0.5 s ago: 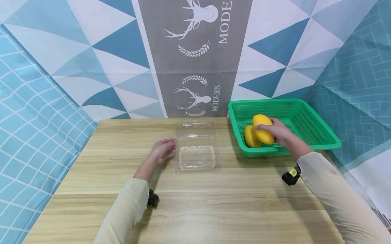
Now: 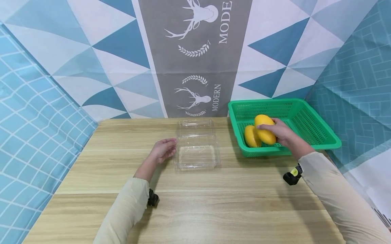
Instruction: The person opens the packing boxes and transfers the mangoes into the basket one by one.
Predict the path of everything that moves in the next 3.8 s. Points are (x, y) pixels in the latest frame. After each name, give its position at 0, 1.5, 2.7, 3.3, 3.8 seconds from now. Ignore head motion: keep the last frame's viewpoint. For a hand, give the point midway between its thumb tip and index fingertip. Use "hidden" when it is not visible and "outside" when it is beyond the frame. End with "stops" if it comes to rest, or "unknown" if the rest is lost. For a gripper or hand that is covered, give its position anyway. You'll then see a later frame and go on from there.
yellow mango: (265, 129) (272, 130) hidden (275, 132) (275, 132)

